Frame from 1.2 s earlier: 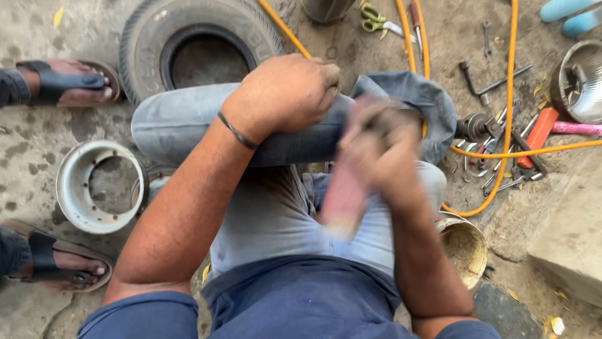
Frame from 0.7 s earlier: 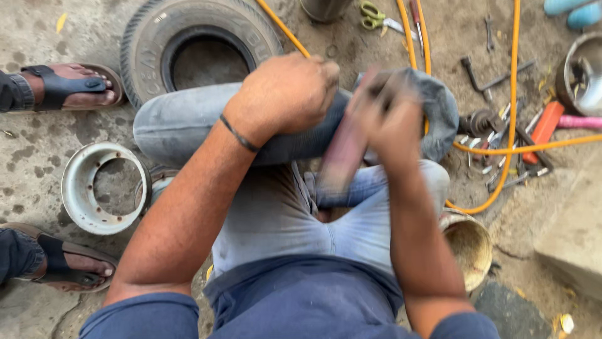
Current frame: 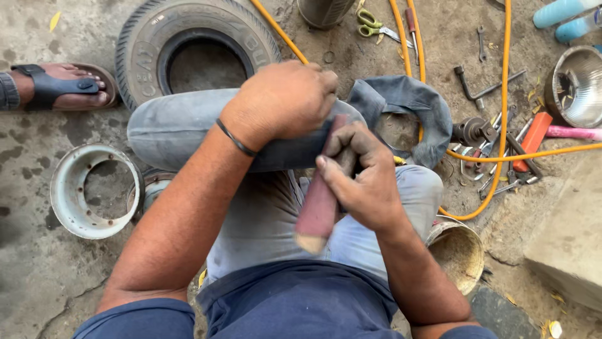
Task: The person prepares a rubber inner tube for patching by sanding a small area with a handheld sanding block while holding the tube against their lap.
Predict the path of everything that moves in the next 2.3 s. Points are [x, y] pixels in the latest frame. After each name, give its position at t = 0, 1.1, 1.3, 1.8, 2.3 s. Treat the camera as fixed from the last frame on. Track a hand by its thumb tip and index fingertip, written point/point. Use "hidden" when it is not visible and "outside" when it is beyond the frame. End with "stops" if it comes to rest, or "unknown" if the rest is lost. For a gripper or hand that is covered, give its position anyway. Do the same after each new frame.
reddish sanding block: [325, 186] [366, 158] [374, 125] [390, 119] [353, 176]
right hand: [385, 107]/[385, 103] [370, 123]/[376, 111] [384, 107]/[389, 103] [400, 89]/[407, 87] [376, 139]/[380, 131]

